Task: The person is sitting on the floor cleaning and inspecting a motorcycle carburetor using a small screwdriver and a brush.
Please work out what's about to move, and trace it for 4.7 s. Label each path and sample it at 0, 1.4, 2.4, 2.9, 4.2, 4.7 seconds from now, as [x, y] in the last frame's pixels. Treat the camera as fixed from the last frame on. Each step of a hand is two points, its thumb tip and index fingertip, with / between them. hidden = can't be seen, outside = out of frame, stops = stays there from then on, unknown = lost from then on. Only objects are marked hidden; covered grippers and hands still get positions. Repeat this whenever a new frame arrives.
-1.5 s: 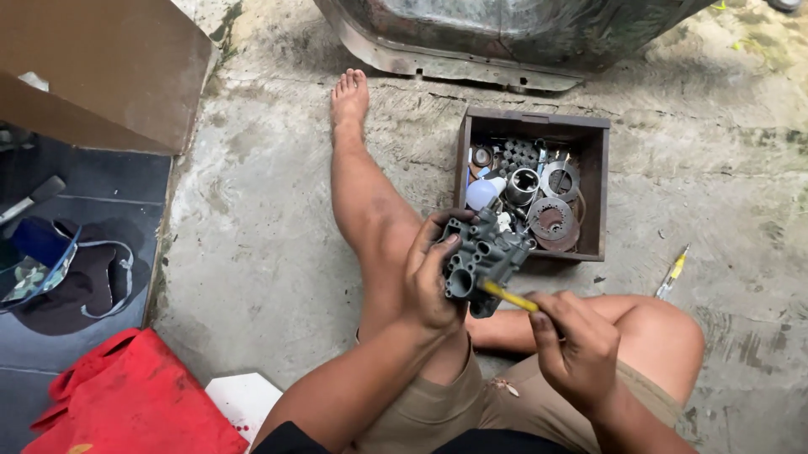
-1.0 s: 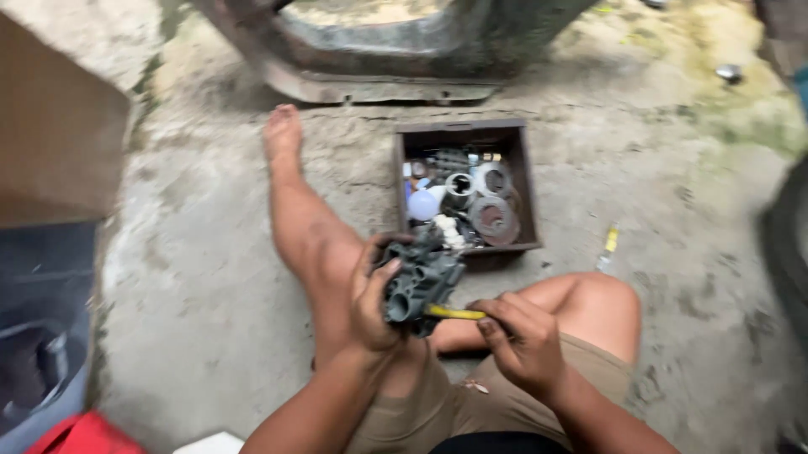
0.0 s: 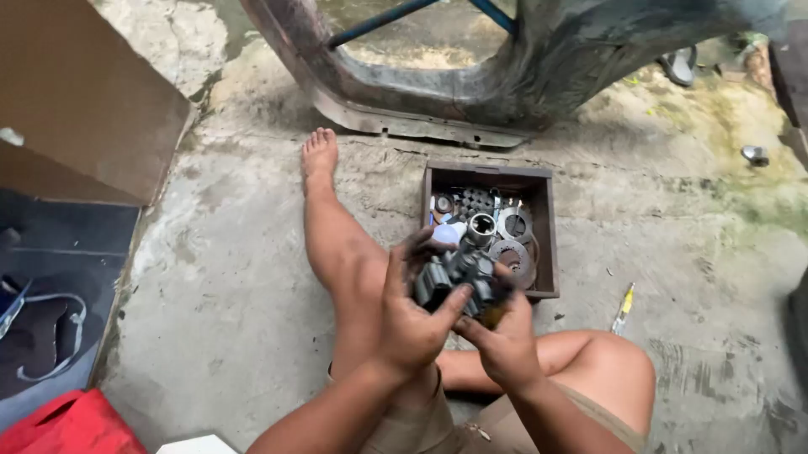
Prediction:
grey metal carburetor: [457, 280] [431, 286] [439, 292] [437, 286] [437, 284] [444, 274]
left hand: [463, 300]/[429, 234] [416, 284]/[423, 271] [440, 298]/[439, 267] [449, 299]/[435, 269] [451, 299]/[431, 261] [452, 283]/[435, 251]
right hand: [458, 325]/[483, 267] [507, 325]/[505, 316] [506, 324]/[502, 319] [498, 319]/[494, 316] [507, 310]/[503, 305] [512, 306]/[505, 306]

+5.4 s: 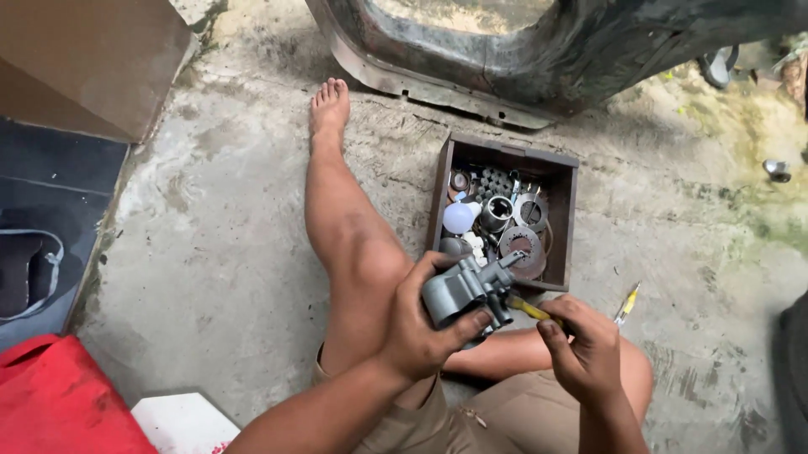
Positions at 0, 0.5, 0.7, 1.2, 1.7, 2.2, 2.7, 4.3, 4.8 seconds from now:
small yellow-handled brush: [532, 310] [526, 310] [523, 303] [523, 307] [523, 308] [522, 305] [517, 308] hidden [569, 303]
right hand: [542, 321]/[538, 312] [533, 317]/[529, 308] [530, 313]/[526, 305] [526, 313]/[523, 306] [526, 316]/[519, 311] [526, 313]/[520, 309] [518, 313]/[513, 307] unknown

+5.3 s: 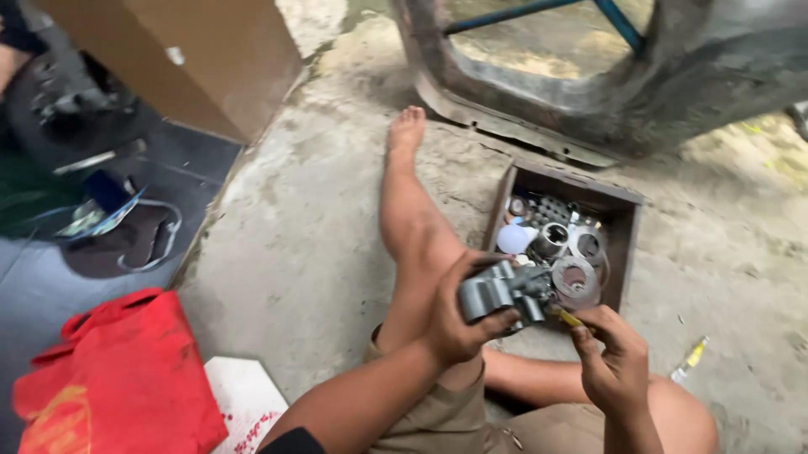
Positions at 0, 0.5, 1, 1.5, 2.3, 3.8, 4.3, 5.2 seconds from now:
grey metal carburetor: [505, 294] [505, 291] [514, 301] [515, 299] [514, 291] [511, 315] [512, 312] [515, 294]
small yellow-handled brush: [572, 320] [558, 315] [567, 323] [572, 318] [568, 313] [575, 334] [570, 332] [586, 309]
left hand: [515, 320]/[508, 264] [515, 316]/[509, 262] [524, 326]/[520, 273] [527, 322]/[521, 266] [527, 322]/[518, 263] [523, 340]/[525, 284] [517, 314]/[521, 288] [530, 306]/[528, 258]
right hand: [578, 330]/[569, 325] [562, 323]/[554, 316] [568, 332]/[559, 324] [576, 325]/[565, 318] [572, 320]/[565, 309] [589, 332]/[582, 321] [590, 328]/[587, 318] [593, 321]/[589, 310]

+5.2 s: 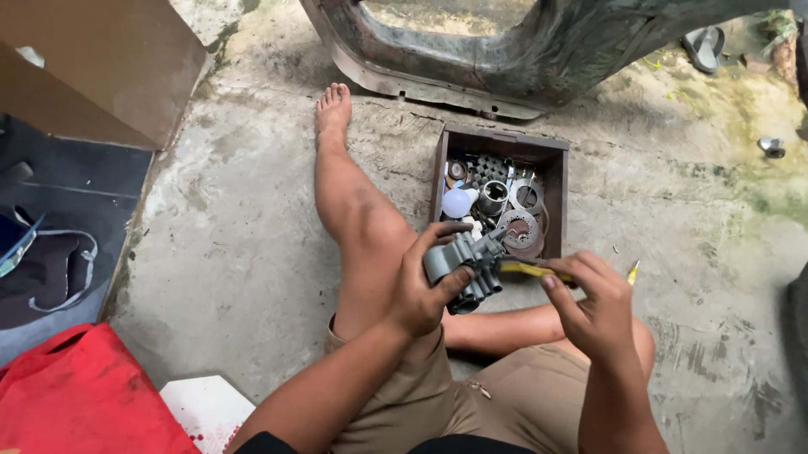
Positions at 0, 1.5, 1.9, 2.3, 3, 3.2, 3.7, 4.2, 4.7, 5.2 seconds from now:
grey metal carburetor: [465, 267] [454, 255] [455, 257] [458, 255] [466, 262] [459, 263] [465, 262] [464, 265] [456, 266] [459, 250]
small yellow-handled brush: [535, 270] [479, 301] [510, 265] [497, 272] [496, 291] [493, 294] [496, 287] [497, 294] [498, 306] [513, 294]
left hand: [479, 275]/[473, 230] [429, 226]/[449, 219] [432, 229]/[451, 224] [433, 231]/[452, 226] [443, 240]/[461, 232] [441, 241]/[456, 223] [450, 241]/[456, 224] [446, 244]/[455, 227] [432, 270]/[446, 213] [459, 246]/[447, 201]
right hand: [543, 279]/[538, 270] [498, 296]/[501, 285] [508, 281]/[510, 272] [510, 280]/[511, 273] [501, 296]/[503, 292] [499, 296]/[494, 297] [501, 288]/[494, 290] [500, 296]/[491, 299] [514, 315]/[511, 300] [527, 300]/[539, 280]

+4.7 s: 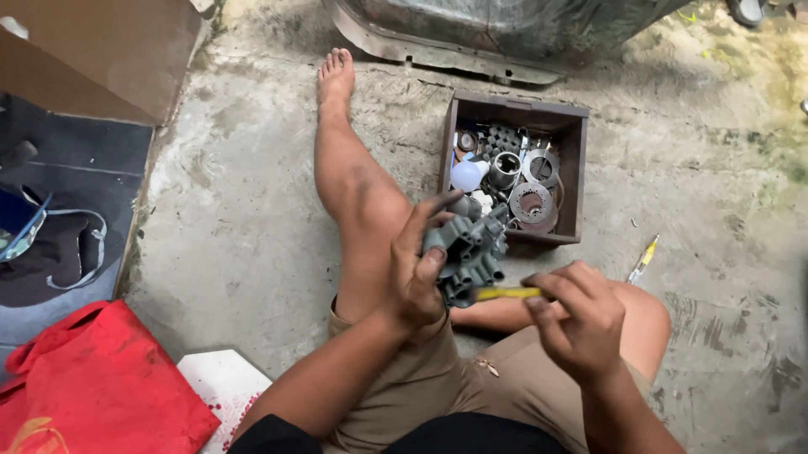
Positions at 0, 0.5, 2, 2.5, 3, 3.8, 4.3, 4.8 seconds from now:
grey metal carburetor: [467, 255] [472, 235] [481, 258] [484, 252] [483, 252] [494, 287] stops
small yellow-handled brush: [511, 293] [527, 282] [574, 256] [534, 278] [541, 284] [512, 324] [502, 322] [529, 290]
left hand: [441, 260]/[457, 196] [471, 231]/[460, 182] [497, 255]/[482, 217] [508, 265]/[494, 227] [513, 274]/[492, 230] [499, 261]/[502, 257] [494, 262]/[501, 258] [490, 261]/[500, 258]
right hand: [528, 303]/[525, 288] [542, 289]/[556, 269] [603, 262]/[618, 252] [566, 277]/[575, 268] [570, 281]/[587, 285] [535, 312]/[543, 289] [533, 314]/[540, 294] [554, 291]/[555, 279]

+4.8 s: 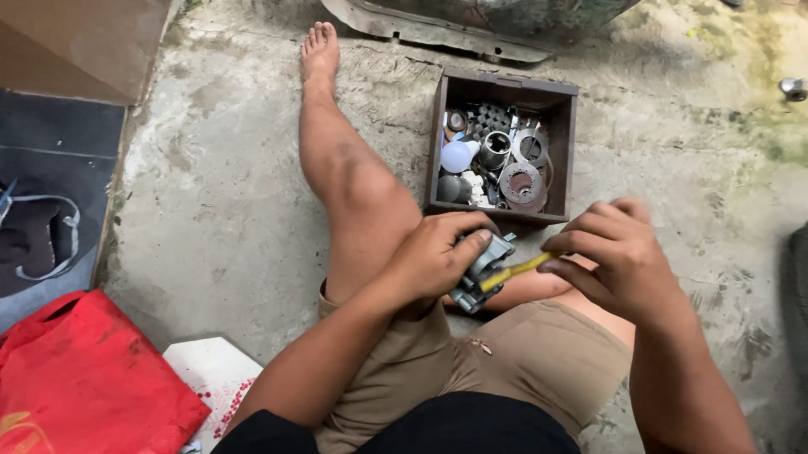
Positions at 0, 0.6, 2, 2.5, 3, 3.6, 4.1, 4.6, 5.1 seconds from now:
grey metal carburetor: [481, 267] [497, 259] [469, 250] [457, 219] [456, 242] [467, 251] [462, 250] [460, 249] [457, 246]
small yellow-handled brush: [521, 267] [568, 259] [527, 263] [512, 249] [485, 260] [480, 265] [482, 264] [473, 260] [497, 265]
left hand: [482, 239]/[492, 235] [464, 223]/[503, 214] [438, 225]/[475, 220] [449, 207]/[449, 198] [438, 216]/[444, 228] [464, 230]/[453, 237] [456, 219]/[462, 238] stops
right hand: [546, 267]/[549, 255] [537, 297]/[540, 227] [502, 264]/[498, 256] [511, 262]/[501, 263] [487, 266]/[488, 275] [493, 274]/[494, 276] [497, 273]/[499, 277] [489, 269]/[493, 274] [506, 276]/[515, 277]

